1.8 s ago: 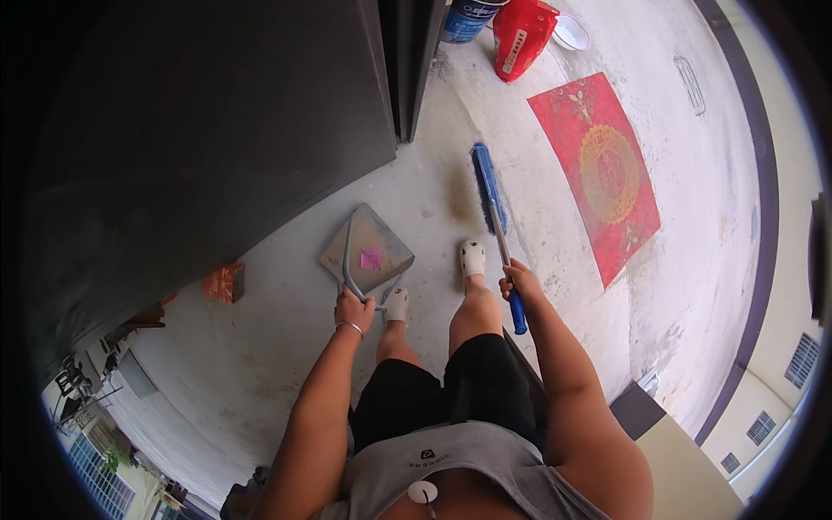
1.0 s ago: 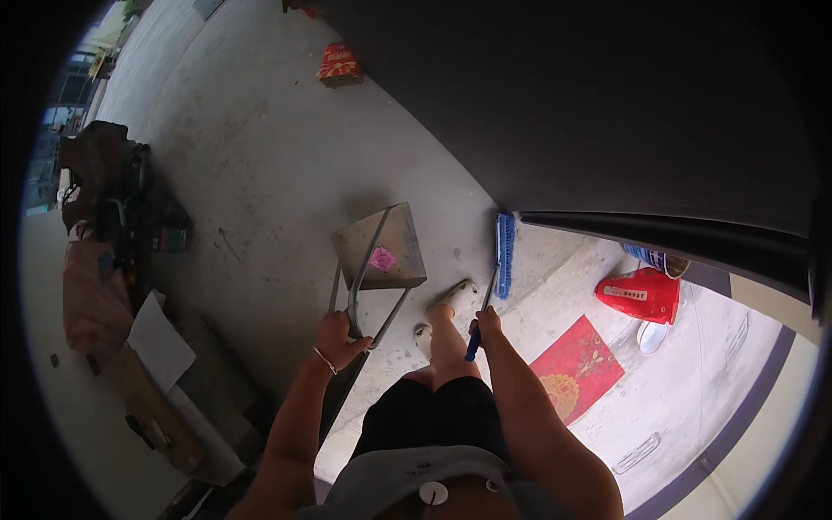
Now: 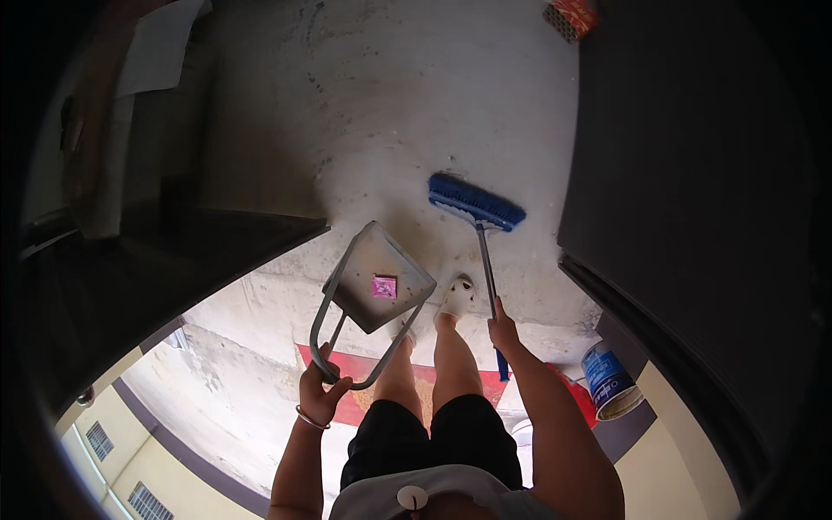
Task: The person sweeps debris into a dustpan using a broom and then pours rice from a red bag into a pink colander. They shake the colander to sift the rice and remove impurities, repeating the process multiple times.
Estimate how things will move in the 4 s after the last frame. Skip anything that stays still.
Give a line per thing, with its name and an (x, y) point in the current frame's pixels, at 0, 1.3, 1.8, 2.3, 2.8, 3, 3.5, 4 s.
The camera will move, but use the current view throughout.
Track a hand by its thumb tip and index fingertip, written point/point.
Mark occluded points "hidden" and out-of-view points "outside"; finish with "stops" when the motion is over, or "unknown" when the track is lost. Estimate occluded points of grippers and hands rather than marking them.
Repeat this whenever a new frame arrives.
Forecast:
blue broom: (480, 227) (403, 227) (459, 216) (455, 235) (462, 241) (452, 258) (436, 275) (425, 325)
gray long-handled dustpan: (378, 278) (361, 330) (371, 333) (385, 331) (382, 348) (381, 346) (387, 356) (380, 368)
small pink wrapper: (383, 286) (366, 334) (376, 336) (390, 333) (389, 351) (385, 354) (392, 362) (387, 371)
left hand: (348, 382)/(329, 348) (361, 377)/(344, 363) (390, 373)/(369, 361) (411, 368)/(392, 356) (408, 360)/(393, 355) (410, 351)/(400, 351) (406, 374)/(394, 368) (407, 381)/(393, 373)
right hand: (490, 319)/(500, 297) (454, 279)/(450, 257) (507, 290)/(508, 266) (487, 299)/(493, 279) (489, 299)/(494, 277) (487, 313)/(488, 289) (500, 315)/(497, 290) (479, 362)/(469, 342)

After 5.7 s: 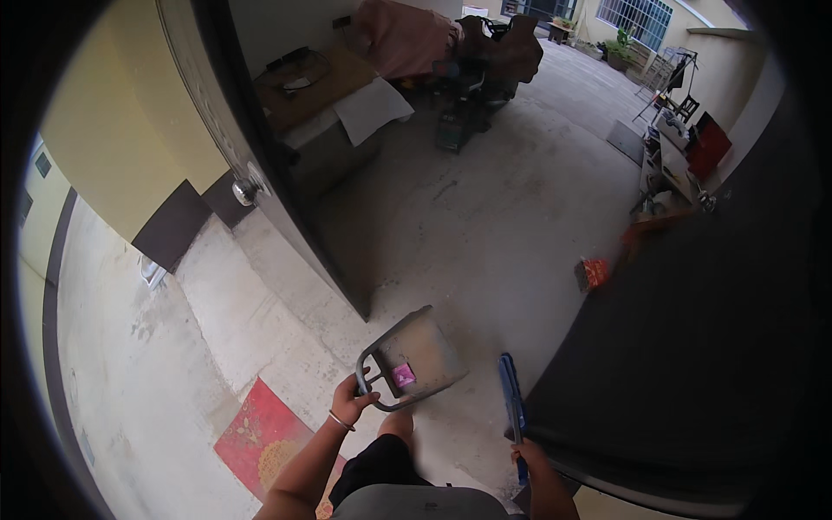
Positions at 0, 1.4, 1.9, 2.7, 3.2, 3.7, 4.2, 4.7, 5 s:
blue broom: (514, 409) (602, 208) (607, 186) (628, 126) (631, 117) (638, 91) stops
gray long-handled dustpan: (413, 357) (511, 126) (562, 90) (572, 72) (584, 63) (586, 66) (603, 68) (615, 77) (616, 83)
small pink wrapper: (403, 374) (508, 134) (564, 97) (574, 77) (588, 69) (590, 72) (604, 70) (613, 79) (614, 82)
left hand: (379, 399)/(369, 374) (495, 107)/(488, 107) (536, 63)/(533, 64) (559, 57)/(557, 57) (566, 40)/(565, 41) (574, 50)/(573, 51) (594, 54)/(590, 53) (606, 61)/(603, 61) (609, 62)/(606, 62)
right hand: (510, 444)/(513, 442) (604, 226)/(606, 227) (606, 190)/(610, 190) (631, 129)/(633, 129) (633, 118)/(634, 118) (636, 92)/(637, 93) stops

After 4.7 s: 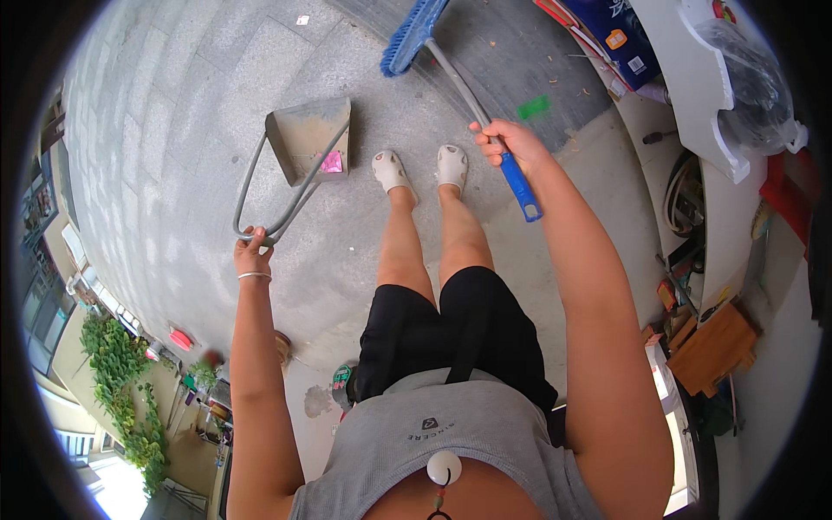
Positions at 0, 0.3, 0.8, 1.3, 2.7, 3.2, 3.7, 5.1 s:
blue broom: (430, 44) (400, 23) (526, 130) outside (629, 210) (639, 241) (653, 262) (613, 279)
gray long-handled dustpan: (309, 142) (328, 123) (334, 111) (344, 108) (358, 143) (441, 198) (475, 237) (460, 238)
small pink wrapper: (331, 161) (341, 147) (340, 134) (353, 134) (365, 176) (444, 228) (475, 265) (463, 263)
green wrapper: (533, 108) (533, 108) (533, 108) (533, 108) (533, 108) (533, 108) (533, 108) (585, 239)
left hand: (258, 228)/(253, 226) (241, 198)/(235, 196) (241, 165)/(242, 171) (230, 166)/(232, 173) (254, 184)/(251, 194) (322, 282)/(290, 260) (390, 303)/(370, 300) (389, 295)/(360, 281)
right hand: (483, 129)/(478, 129) (418, 69)/(424, 75) (535, 232)/(536, 215) (466, 7)/(462, 7) (600, 277)/(605, 268) (614, 291)/(616, 284) (617, 324)/(622, 303) (589, 337)/(593, 322)

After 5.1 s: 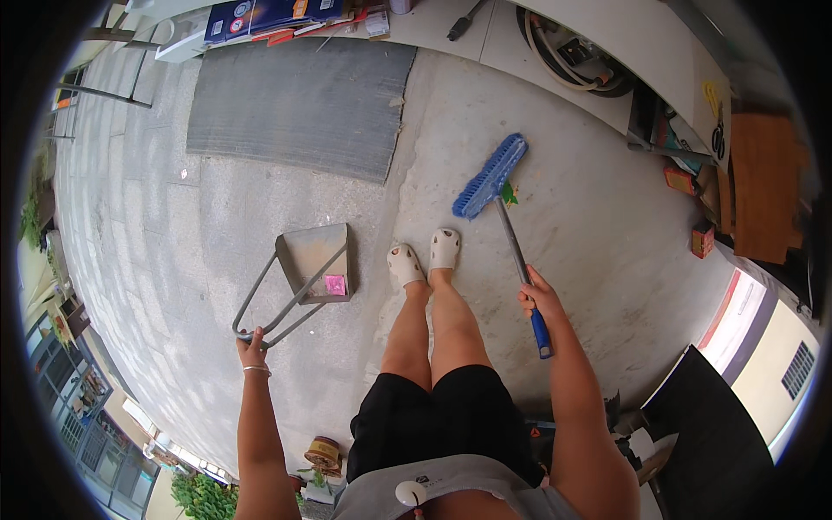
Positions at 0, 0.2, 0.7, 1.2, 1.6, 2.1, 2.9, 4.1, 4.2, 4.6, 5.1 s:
blue broom: (499, 198) (449, 141) (552, 167) (642, 217) (522, 113) (535, 167) (590, 259) (519, 252) (534, 255) (571, 237) (478, 265)
gray long-handled dustpan: (316, 264) (318, 264) (326, 260) (329, 262) (330, 261) (327, 260) (329, 270) (375, 273) (391, 271) (452, 269) (468, 260)
small pink wrapper: (335, 285) (337, 286) (344, 281) (348, 282) (350, 281) (347, 281) (347, 290) (375, 297) (385, 297) (433, 288) (426, 295)
green wrapper: (508, 194) (506, 226) (506, 226) (506, 226) (506, 226) (506, 226) (506, 226) (506, 226) (506, 226) (506, 226) (431, 184)
left hand: (258, 328)/(247, 328) (254, 332)/(244, 332) (259, 336)/(249, 335) (264, 337)/(261, 343) (270, 339)/(261, 343) (272, 334)/(260, 337) (253, 326)/(251, 334) (327, 353)/(293, 332) (347, 352)/(312, 327) (442, 322)/(417, 295) (491, 300)/(467, 280)
right hand: (523, 283)/(527, 263) (492, 235)/(490, 213) (573, 241)/(567, 231) (626, 255)/(630, 257) (504, 201)/(517, 177) (554, 297)/(562, 270) (566, 332)/(569, 325) (506, 293)/(498, 305) (516, 315)/(509, 320) (543, 305)/(555, 290) (475, 342)/(483, 320)

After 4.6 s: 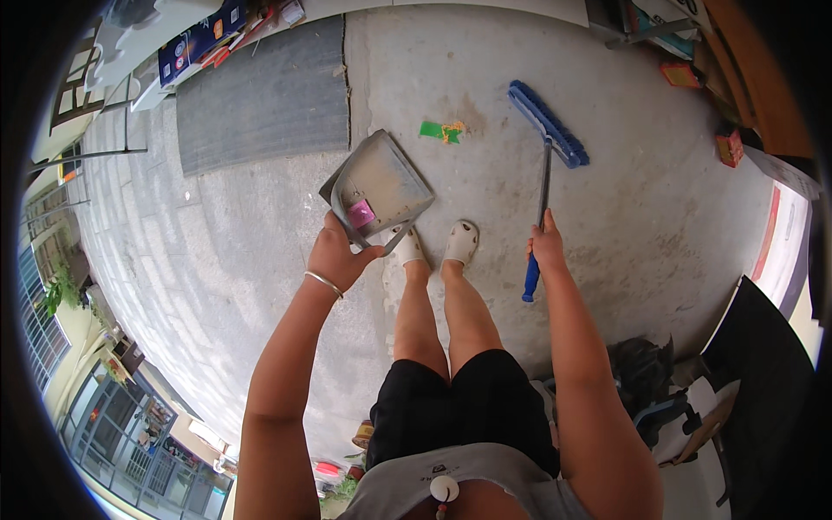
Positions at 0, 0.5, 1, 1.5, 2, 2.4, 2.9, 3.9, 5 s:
blue broom: (547, 143) (447, 196) (517, 155) (424, 208) (411, 198) (448, 169) (344, 234) (581, 329) (703, 214)
gray long-handled dustpan: (377, 188) (392, 176) (367, 212) (347, 221) (325, 239) (321, 254) (312, 268) (596, 205) (699, 115)
small pink wrapper: (360, 213) (359, 224) (358, 234) (341, 244) (327, 262) (317, 275) (312, 287) (573, 241) (692, 125)
green wrapper: (438, 130) (409, 137) (362, 177) (322, 218) (304, 250) (303, 264) (302, 273) (530, 187) (666, 94)
left hand: (378, 249)/(345, 223) (436, 218)/(399, 198) (366, 266)/(333, 245) (361, 278)/(325, 253) (361, 280)/(321, 253) (340, 307)/(302, 283) (331, 311)/(298, 290) (564, 257)/(543, 206) (698, 120)/(679, 84)
right hand: (534, 228)/(549, 210) (466, 285)/(472, 259) (511, 252)/(524, 227) (470, 310)/(471, 282) (431, 295)/(427, 263) (467, 291)/(476, 262) (353, 300)/(352, 290) (591, 373)/(591, 380) (750, 270)/(748, 273)

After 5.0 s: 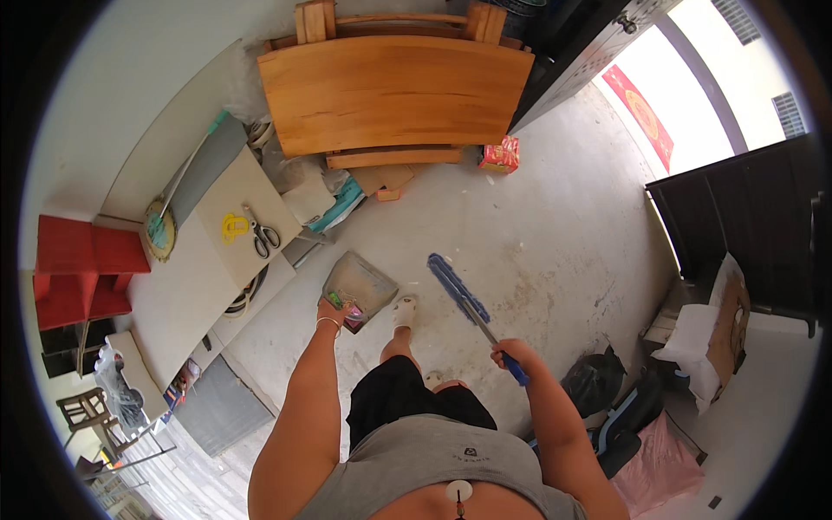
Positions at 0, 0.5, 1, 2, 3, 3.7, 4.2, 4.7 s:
blue broom: (465, 302) (426, 244) (443, 213) hidden hidden hidden hidden hidden
gray long-handled dustpan: (358, 291) (375, 279) (411, 276) hidden hidden hidden hidden hidden
small pink wrapper: (354, 312) (376, 300) hidden hidden hidden hidden hidden hidden
green wrapper: (335, 300) (357, 291) (401, 287) hidden hidden hidden hidden hidden
left hand: (349, 309)/(326, 297) (365, 308)/(345, 290) (398, 305)/(389, 312) (636, 103)/(628, 97) (653, 64)/(651, 62) (642, 72)/(642, 73) (636, 44)/(633, 44) (656, 84)/(656, 88)
right hand: (491, 346)/(492, 348) (469, 201)/(462, 205) (591, 294)/(587, 297) (640, 266)/(636, 267) (692, 156)/(690, 157) (684, 97)/(682, 98) (664, 69)/(662, 71) (613, 34)/(610, 33)

